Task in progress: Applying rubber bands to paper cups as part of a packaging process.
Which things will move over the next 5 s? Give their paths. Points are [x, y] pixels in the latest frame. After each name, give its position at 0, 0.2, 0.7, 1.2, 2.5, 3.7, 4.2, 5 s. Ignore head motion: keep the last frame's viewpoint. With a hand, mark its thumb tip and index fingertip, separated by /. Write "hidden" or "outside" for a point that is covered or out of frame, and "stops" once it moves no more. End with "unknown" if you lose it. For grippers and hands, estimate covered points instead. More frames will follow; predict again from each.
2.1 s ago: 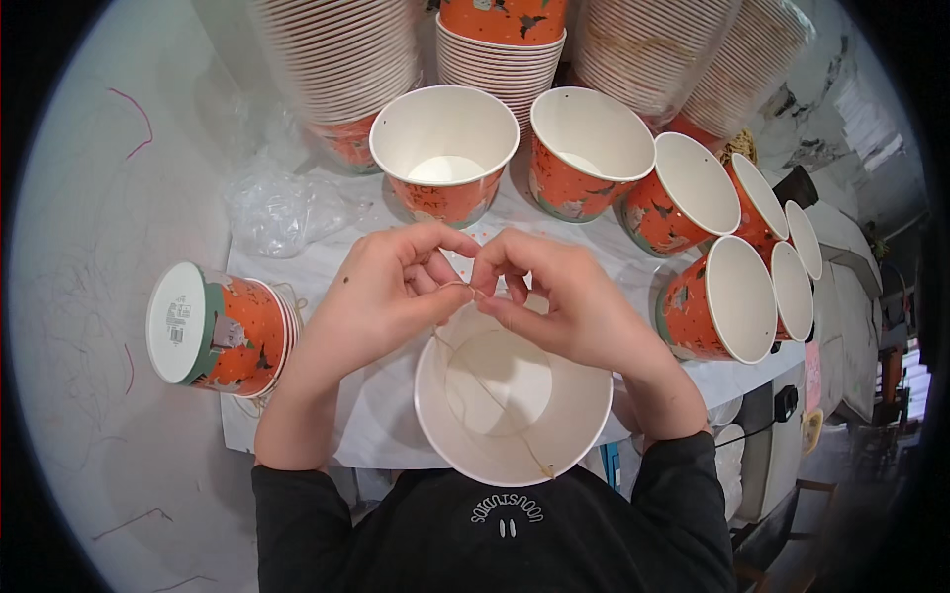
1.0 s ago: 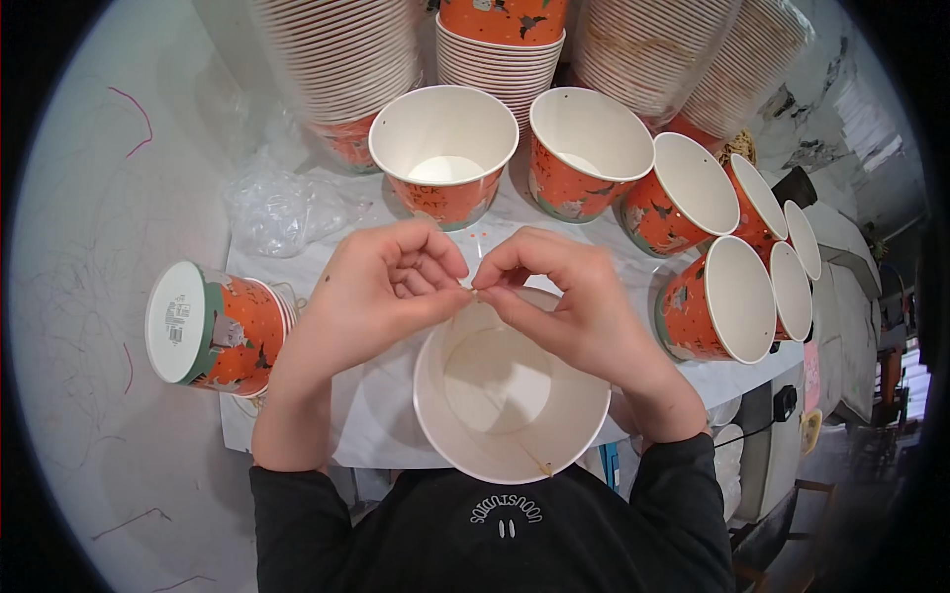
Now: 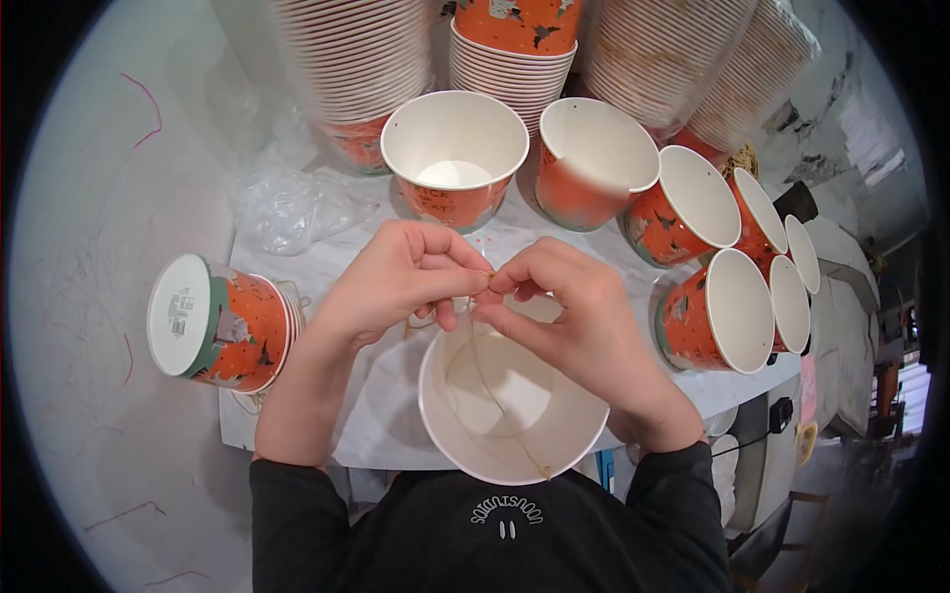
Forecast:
orange paper cup with green base: [512, 388] [512, 389] [516, 389] [510, 388] [505, 387] [505, 380] [507, 380] [507, 366]
left hand: [479, 276]/[480, 279] [476, 277]/[479, 278] [475, 276]/[484, 283] [477, 291]/[476, 293] [483, 278]/[478, 295] [473, 254]/[473, 258] [480, 281]/[479, 273] [486, 263]/[482, 253]
right hand: [489, 313]/[502, 290] [493, 306]/[505, 288] [505, 290]/[511, 281] [497, 308]/[502, 291] [504, 297]/[509, 283] [503, 284]/[509, 270] [506, 281]/[509, 267] [511, 257]/[518, 252]

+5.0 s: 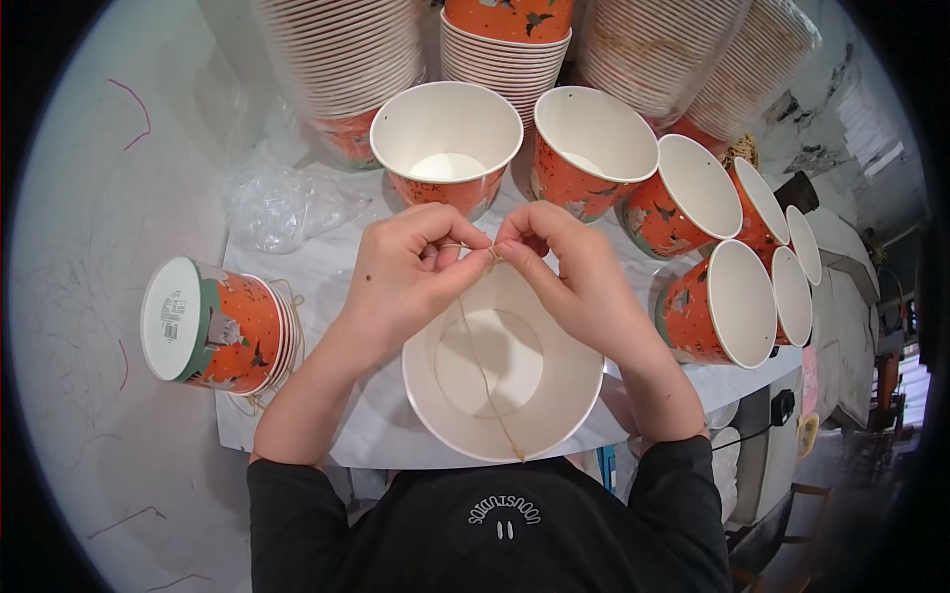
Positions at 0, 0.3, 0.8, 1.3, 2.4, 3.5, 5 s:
orange paper cup with green base: [503, 363] [504, 363] [502, 366] [501, 367] [497, 378] stops
piece of tan twine: [478, 356] [478, 356] [481, 357] [479, 360] [472, 370] [465, 375] [461, 377]
left hand: [479, 257]/[475, 248] [477, 258]/[470, 249] [474, 266]/[464, 252] [474, 279]/[472, 266] [466, 270]/[462, 270] [462, 279]/[455, 268] [459, 269]/[455, 261]
right hand: [505, 251]/[512, 246] [505, 260]/[510, 247] [502, 262]/[503, 249] [500, 261]/[498, 252] [492, 289]/[500, 273] [483, 289]/[493, 274] [493, 290]/[496, 277]

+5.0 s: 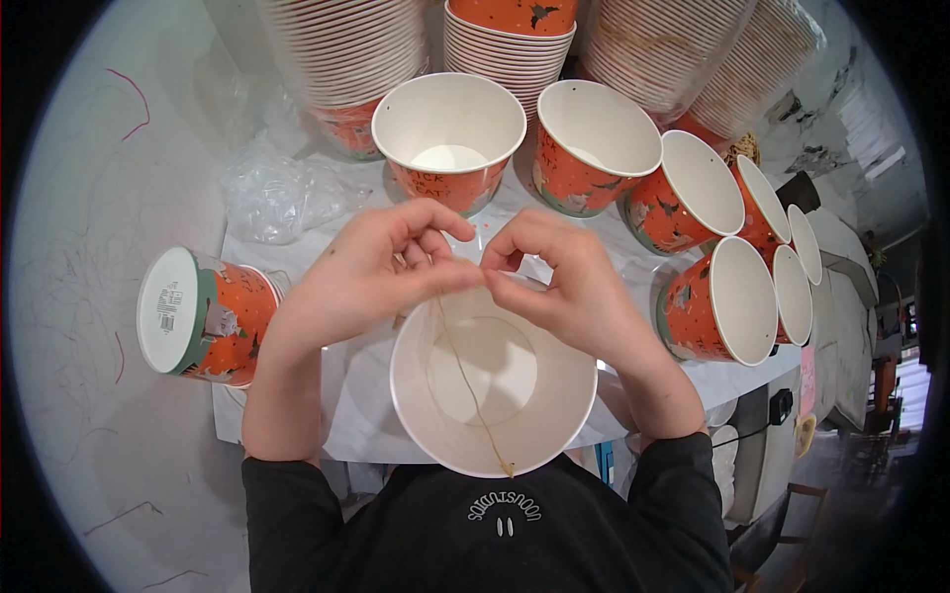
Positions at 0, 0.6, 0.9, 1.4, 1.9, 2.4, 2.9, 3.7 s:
orange paper cup with green base: [493, 377] [494, 386] [495, 388] [469, 404] [482, 386] [485, 190] [109, 313] [209, 290]
piece of tan twine: [462, 371] [459, 376] [470, 386] [455, 378] [432, 358] [453, 295] [356, 330] [282, 357]
left hand: [462, 260]/[458, 252] [445, 268]/[436, 265] [478, 303]/[480, 245] [474, 304]/[451, 254] [387, 261]/[350, 232] [346, 427]/[275, 323] [129, 417]/[144, 430] [227, 356]/[167, 346]
right hand: [496, 282]/[499, 269] [506, 296]/[515, 281] [484, 306]/[489, 283] [486, 320]/[476, 295] [506, 308]/[498, 282] [567, 243]/[567, 156] [185, 294]/[151, 211] [415, 273]/[416, 264]

